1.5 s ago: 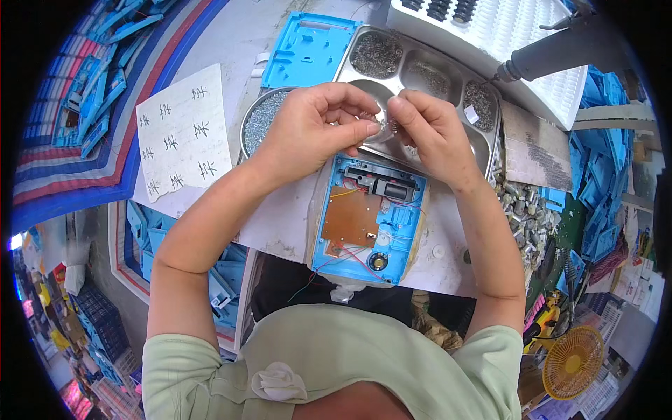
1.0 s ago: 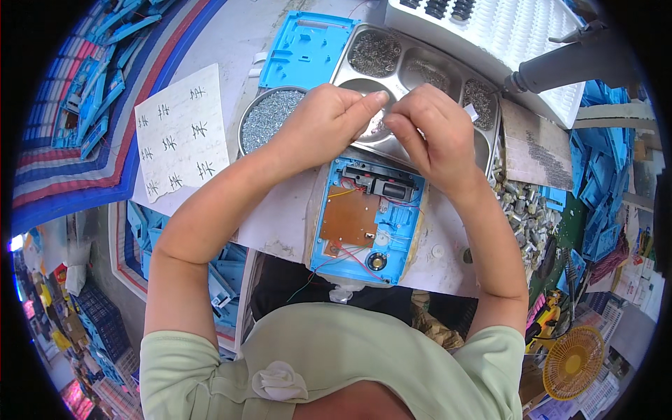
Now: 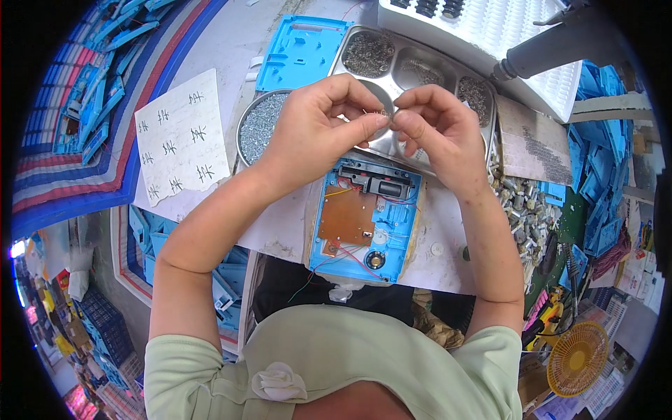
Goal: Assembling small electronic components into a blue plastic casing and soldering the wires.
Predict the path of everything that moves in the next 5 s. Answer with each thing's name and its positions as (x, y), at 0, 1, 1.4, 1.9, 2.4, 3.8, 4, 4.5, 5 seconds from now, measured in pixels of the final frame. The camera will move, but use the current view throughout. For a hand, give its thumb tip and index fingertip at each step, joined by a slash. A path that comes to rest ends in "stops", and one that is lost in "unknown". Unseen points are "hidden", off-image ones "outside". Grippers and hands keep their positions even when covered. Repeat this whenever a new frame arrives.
small tangle of metal springs: hidden hidden hidden (386, 51) (386, 72) (375, 94) (392, 98) (389, 97) (403, 122)
left hand: (381, 122)/(378, 114) (360, 83)/(356, 75) (376, 61)/(380, 52) (368, 44)/(376, 39) (374, 71)/(379, 66) (378, 80)/(352, 106) (388, 92)/(377, 111) (383, 81)/(351, 111) (397, 124)/(365, 140)
right hand: (398, 112)/(392, 119) (447, 155)/(454, 144) (428, 141)/(433, 130) (400, 54)/(391, 76) (396, 64)/(390, 79) (392, 105)/(389, 99) (401, 95)/(402, 88) (401, 102)/(408, 93) (408, 119)/(408, 135)

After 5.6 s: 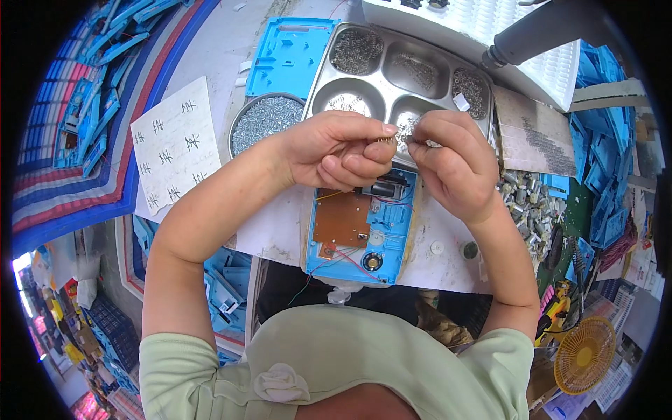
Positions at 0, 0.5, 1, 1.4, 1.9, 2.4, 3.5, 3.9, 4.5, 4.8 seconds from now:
small tangle of metal springs: (393, 139) (399, 124) hidden hidden hidden hidden hidden hidden hidden hidden
small tangle of metal springs: hidden hidden hidden (357, 33) (384, 74) (376, 89) (424, 106) (429, 105) (401, 88) (391, 77)
left hand: (392, 124)/(360, 149) (396, 123)/(371, 156) (351, 63)/(340, 57) (355, 33)/(345, 27) (381, 85)/(369, 79) (370, 85)/(368, 91) (419, 95)/(412, 89) (428, 94)/(420, 98) (392, 96)/(388, 89) (393, 94)/(390, 91)
right hand: (413, 149)/(418, 144) (404, 123)/(405, 138) (432, 137)/(428, 117) (424, 124)/(427, 114) (397, 66)/(401, 99) (385, 81)/(392, 82) (435, 112)/(436, 125) (433, 119)/(446, 107) (403, 73)/(400, 95) (394, 71)/(399, 83)

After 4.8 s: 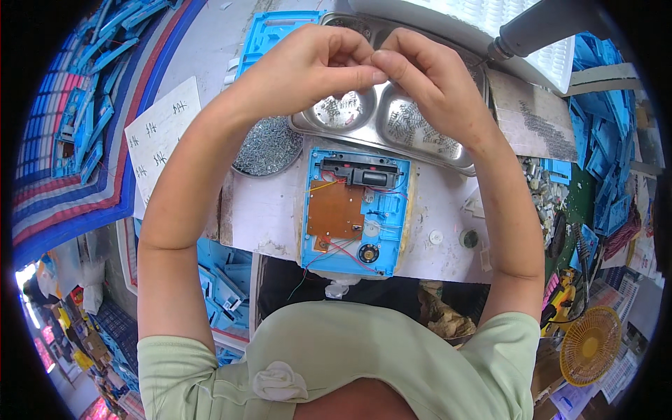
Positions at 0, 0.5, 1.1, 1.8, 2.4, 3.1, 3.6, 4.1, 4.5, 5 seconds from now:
small tangle of metal springs: (376, 63) (402, 50) (387, 50) (370, 82) hidden hidden hidden hidden hidden hidden
large tangle of metal springs: hidden hidden hidden hidden hidden hidden hidden (338, 14) (366, 67) (391, 85)
left hand: (379, 80)/(376, 78) (389, 51)/(389, 65) (382, 44)/(383, 60) (367, 72)/(358, 82) (368, 21)/(348, 16) (364, 31)/(342, 26) (361, 15)/(347, 11) (334, 6)/(340, 12) (362, 39)/(385, 53) (391, 74)/(393, 84)
right hand: (377, 56)/(385, 69) (405, 37)/(394, 51) (391, 62)/(395, 51) (379, 94)/(381, 85) (398, 64)/(393, 51) (392, 70)/(393, 62) (406, 89)/(401, 80) (382, 61)/(387, 64) (391, 18)/(384, 69) (415, 64)/(404, 86)

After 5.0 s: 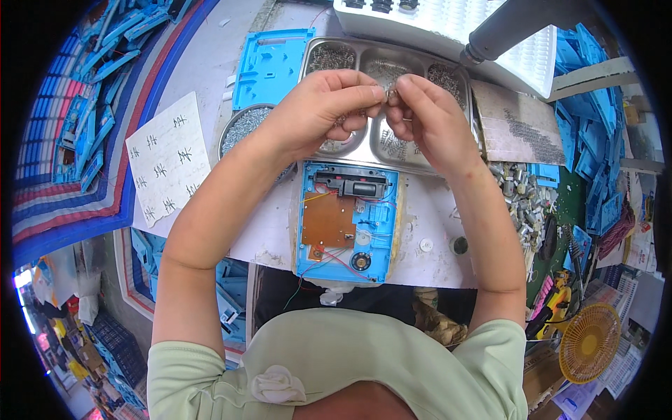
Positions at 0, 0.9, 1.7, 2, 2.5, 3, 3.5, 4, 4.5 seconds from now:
large tangle of metal springs: (378, 101) (347, 131) (351, 93) hidden hidden hidden (338, 96) (304, 124) (326, 110)
left hand: (378, 90)/(380, 100) (362, 107)/(364, 128) (359, 79)/(368, 85) (358, 84)/(361, 68) (315, 45)/(328, 48) (298, 47)/(303, 42) (335, 92)/(339, 94) (325, 96)/(312, 127) (328, 93)/(326, 117)
right hand: (399, 80)/(390, 101) (382, 123)/(385, 112) (376, 70)/(383, 70) (364, 67)/(372, 94) (332, 98)/(344, 98) (322, 96)/(329, 102) (346, 83)/(356, 108) (351, 100)/(344, 100) (334, 93)/(341, 115)

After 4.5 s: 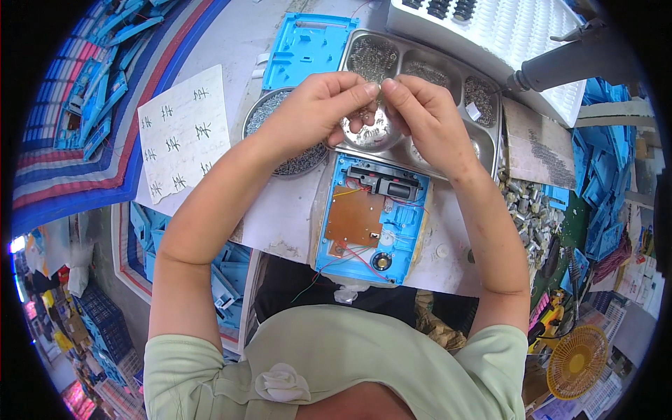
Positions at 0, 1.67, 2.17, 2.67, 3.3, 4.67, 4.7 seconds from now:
large tangle of metal springs: (370, 105) (391, 137) (416, 160) (435, 158) (452, 149) (444, 131) (445, 130)
left hand: (375, 88)/(368, 112) (423, 122)/(406, 144) (448, 150)/(432, 172) (466, 145)/(449, 168) (463, 133)/(452, 150) (442, 129)/(438, 146) (443, 128)/(439, 144)
right hand: (383, 89)/(382, 113) (421, 132)/(424, 133) (455, 175)/(459, 161) (463, 151)/(473, 158) (446, 158)/(458, 158) (442, 141)/(447, 137) (440, 140)/(446, 136)

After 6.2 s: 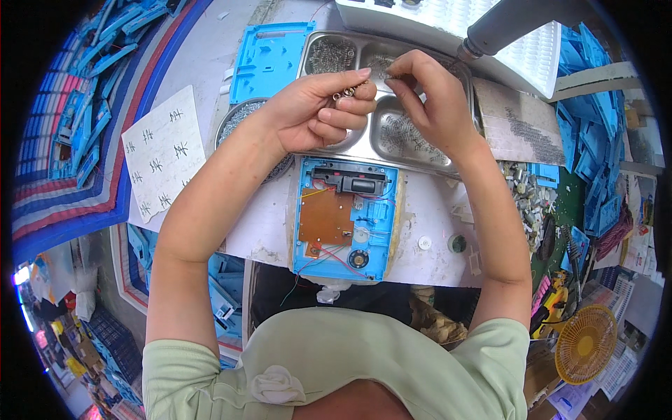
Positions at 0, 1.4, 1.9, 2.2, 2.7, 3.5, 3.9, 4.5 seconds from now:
large tangle of metal springs: (344, 94) (404, 127) (404, 128) (395, 128) (387, 151) (385, 180) (395, 133) (341, 124)
left hand: (367, 67)/(355, 94) (419, 137)/(407, 148) (403, 117)/(408, 139) (400, 133)/(407, 128) (392, 137)/(386, 156) (399, 161)/(391, 185) (395, 144)/(387, 150) (346, 105)/(347, 124)
right hand: (386, 82)/(391, 70) (426, 125)/(424, 134) (426, 134)/(430, 119) (409, 120)/(405, 142) (398, 138)/(408, 139) (415, 139)/(420, 131) (400, 129)/(402, 151) (358, 87)/(365, 115)

